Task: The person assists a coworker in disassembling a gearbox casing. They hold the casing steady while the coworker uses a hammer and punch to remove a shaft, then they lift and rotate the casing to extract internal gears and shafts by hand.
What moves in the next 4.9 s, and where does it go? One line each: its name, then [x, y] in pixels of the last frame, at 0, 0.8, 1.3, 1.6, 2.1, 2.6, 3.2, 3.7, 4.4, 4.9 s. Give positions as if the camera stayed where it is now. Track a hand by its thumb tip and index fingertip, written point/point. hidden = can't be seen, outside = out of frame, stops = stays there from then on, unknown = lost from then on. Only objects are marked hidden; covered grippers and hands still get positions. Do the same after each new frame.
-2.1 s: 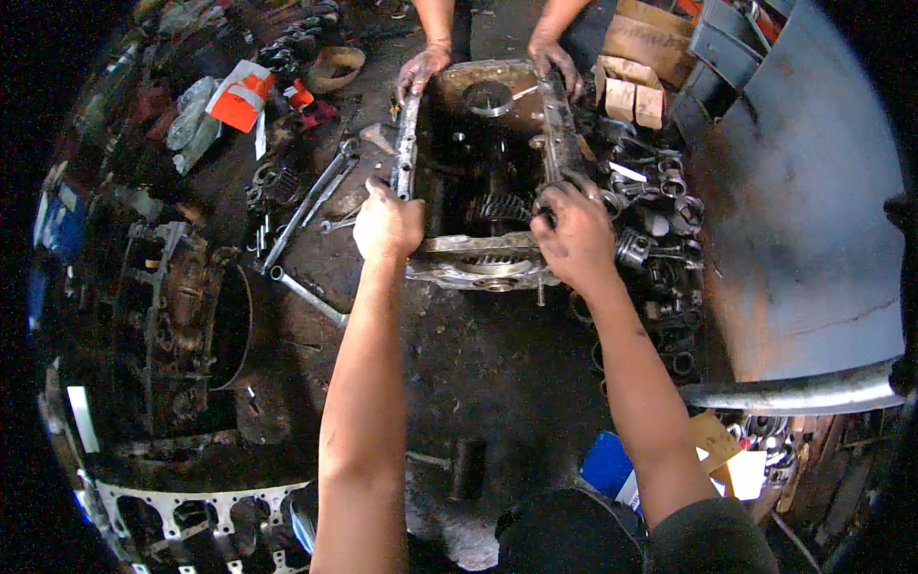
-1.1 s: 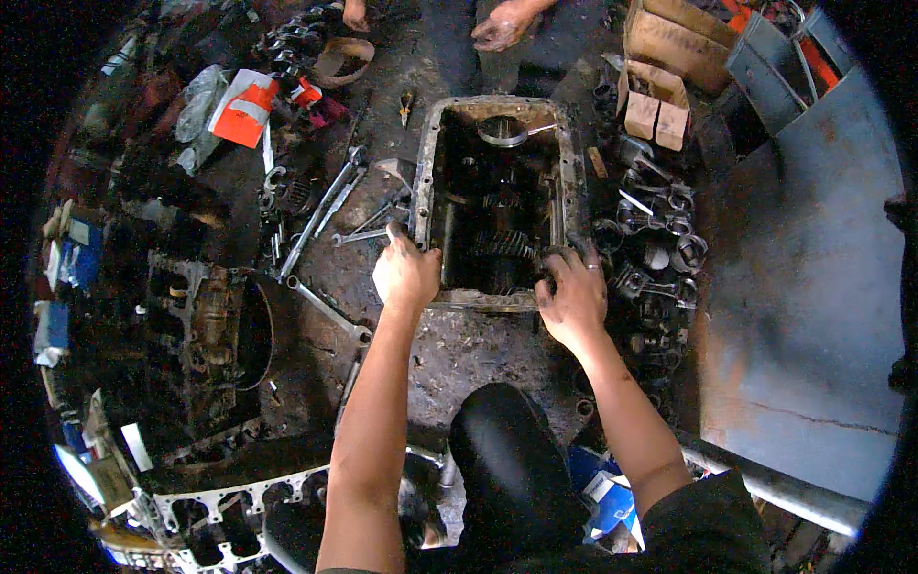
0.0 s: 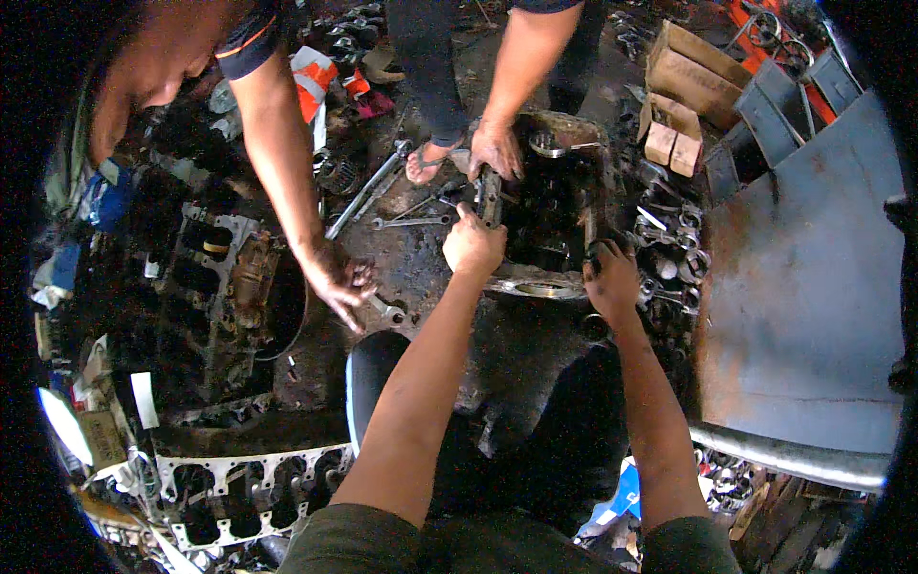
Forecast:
metal gearbox casing: [548, 204] [550, 210] [550, 210] [550, 210] [550, 210] [550, 210] [550, 210] [570, 209] [554, 207] [555, 203]
steel hammer with cylindrical head: [478, 445] [478, 445] [412, 409] [400, 323] [378, 267] [380, 100] stops
long dark metal rod: [372, 371] [372, 371] [372, 371] [372, 371] [372, 371] [372, 371] [379, 369] [383, 368] [385, 280] [390, 244]
left hand: [501, 230]/[464, 217] [276, 407]/[279, 405] [255, 463]/[258, 458] [250, 412]/[252, 402] [301, 297]/[305, 291] [389, 292]/[388, 287] [322, 347]/[316, 346] [382, 403]/[362, 391] [372, 325]/[364, 321] [379, 290]/[370, 287]
right hand: [588, 264]/[597, 249] [455, 427]/[457, 411] [445, 427]/[448, 410] [425, 356]/[421, 332] [386, 299]/[396, 266] [632, 285]/[651, 275] [599, 258]/[620, 233] [631, 242]/[649, 225] [614, 257]/[636, 237] [602, 259]/[632, 239]

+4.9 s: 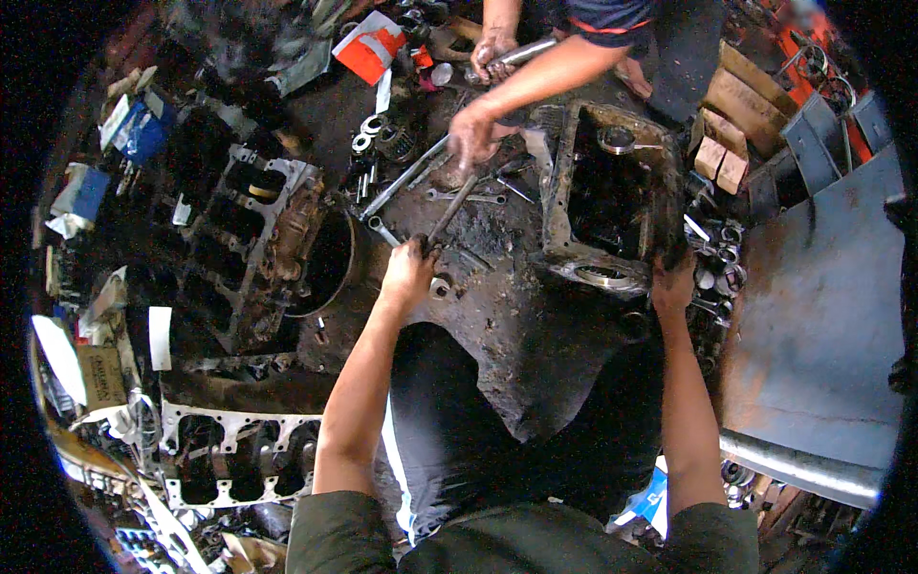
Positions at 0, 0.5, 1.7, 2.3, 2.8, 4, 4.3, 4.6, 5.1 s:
long dark metal rod: [450, 212] [430, 241] [367, 321] stops
left hand: [436, 256]/[426, 252] [414, 272]/[407, 267] [359, 337]/[345, 326] [341, 329]/[332, 310] [342, 335]/[334, 309] [338, 337]/[336, 307] [338, 338]/[330, 313] [337, 333]/[332, 309] [339, 329]/[332, 300]

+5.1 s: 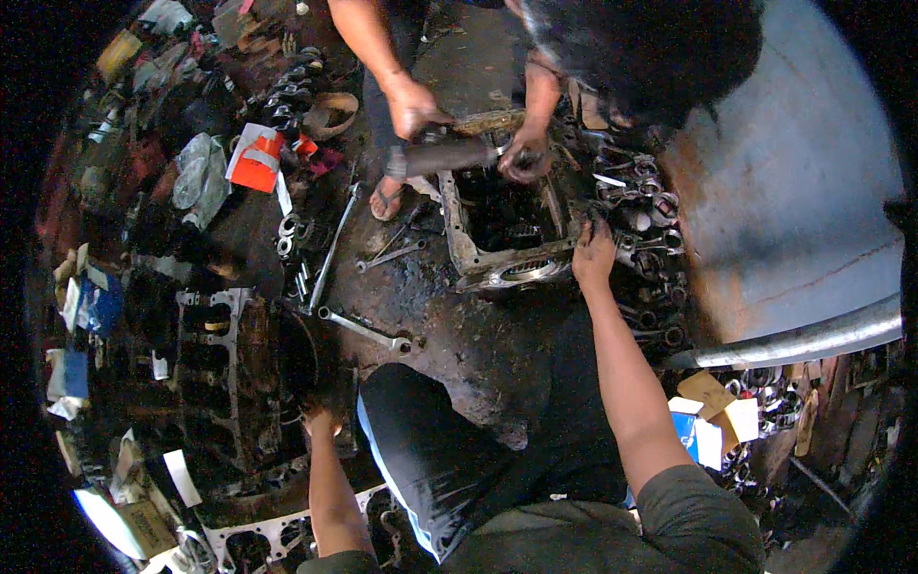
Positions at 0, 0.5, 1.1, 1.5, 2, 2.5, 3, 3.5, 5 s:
left hand: [336, 418]/[319, 395] [344, 418]/[319, 398] [341, 422]/[315, 399] [338, 421]/[323, 405] [331, 423]/[323, 409] [337, 422]/[321, 406] [338, 420]/[321, 403] [364, 327]/[350, 314] [470, 245]/[432, 225]
right hand: [587, 223]/[596, 217] [579, 225]/[590, 214] [587, 224]/[590, 215] [585, 223]/[592, 214] [587, 225]/[593, 216] [585, 224]/[592, 215] [575, 237]/[588, 221] [574, 241]/[588, 220] [577, 224]/[584, 216]

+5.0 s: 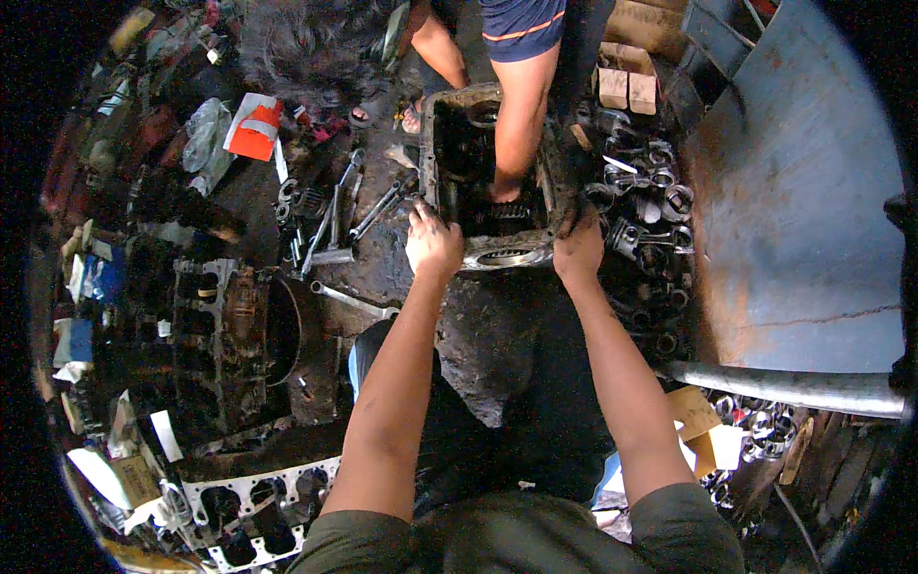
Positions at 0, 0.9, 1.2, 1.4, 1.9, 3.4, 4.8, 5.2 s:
metal gearbox casing: [496, 179] [494, 175] [492, 175] [491, 177] [484, 183] [426, 171] [437, 153] [429, 151]
left hand: [451, 225]/[414, 202] [450, 224]/[406, 204] [446, 225]/[406, 202] [443, 231]/[408, 203] [439, 257]/[401, 231] [395, 212]/[375, 204] [428, 191]/[443, 187] [401, 184]/[403, 177]
right hand: [567, 213]/[578, 204] [560, 219]/[570, 206] [559, 219]/[573, 201] [558, 221]/[574, 207] [555, 244]/[569, 233] [545, 263]/[552, 252] [492, 143]/[504, 118] [448, 130]/[452, 106]

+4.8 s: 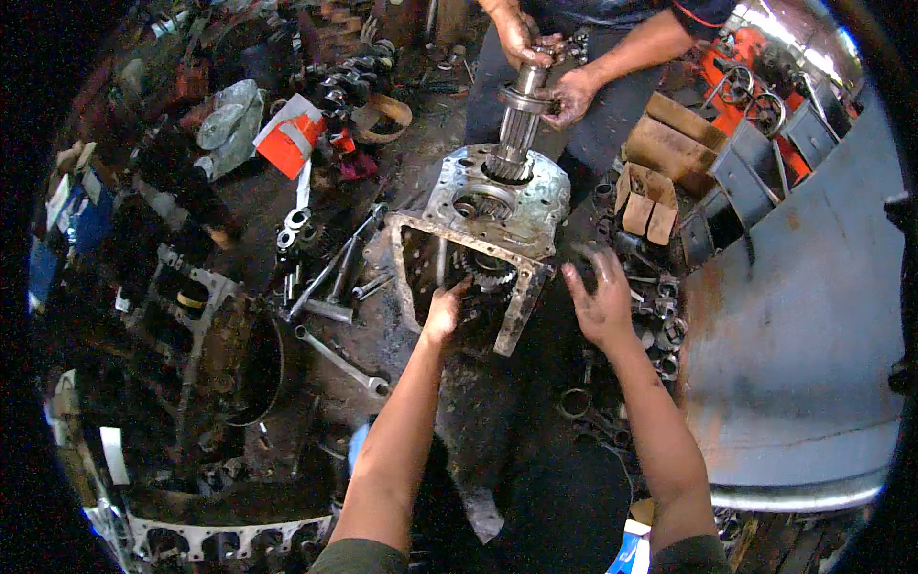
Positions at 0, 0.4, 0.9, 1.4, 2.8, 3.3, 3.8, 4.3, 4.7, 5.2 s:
splined gear shaft with bearing: [524, 118] [524, 118] [524, 118] [524, 118] hidden hidden hidden hidden hidden [498, 154]
left hand: [463, 281]/[474, 280] [443, 268]/[441, 258] [447, 267]/[445, 254] [490, 252]/[485, 238] unknown
right hand: [568, 268]/[581, 245] [526, 239]/[534, 214] [531, 242]/[540, 221] [540, 242]/[539, 227] [542, 250]/[540, 233] stops

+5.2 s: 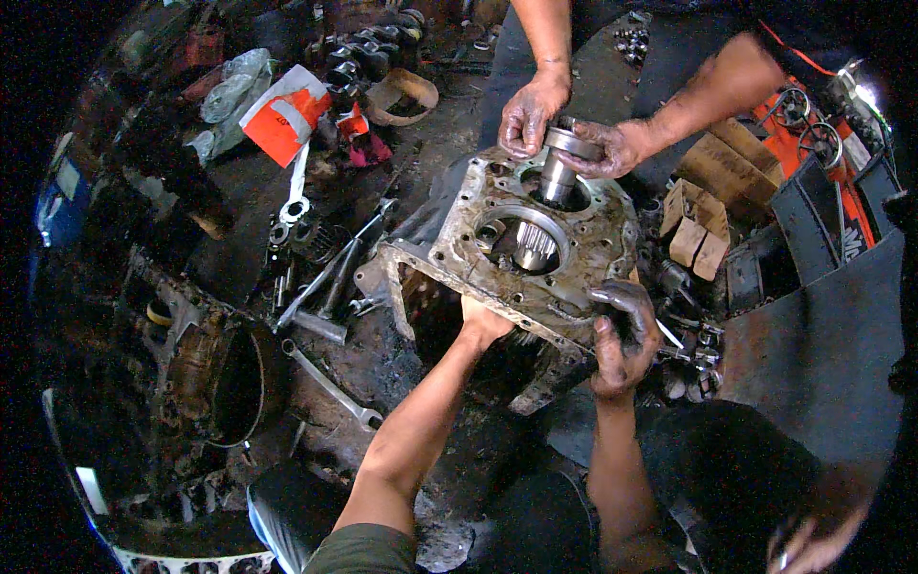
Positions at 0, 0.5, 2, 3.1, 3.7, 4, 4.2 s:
metal gearbox casing: [509, 276] [506, 275] [538, 266] [538, 279] [538, 279] [538, 279] [533, 269]
splined gear shaft with bearing: [559, 179] [557, 186] [531, 179] hidden [524, 170] [560, 169] [576, 159]
left hand: [519, 292]/[520, 272] [529, 314]/[521, 284] [542, 294]/[519, 275] [573, 292]/[553, 259] [544, 294]/[528, 263] [539, 276]/[530, 248] [541, 270]/[532, 242]
right hand: [598, 322]/[600, 297] [600, 320]/[605, 296] [624, 310]/[612, 278] [358, 420]/[369, 402] [471, 495]/[477, 468] [565, 347]/[587, 332] [588, 282]/[627, 254]

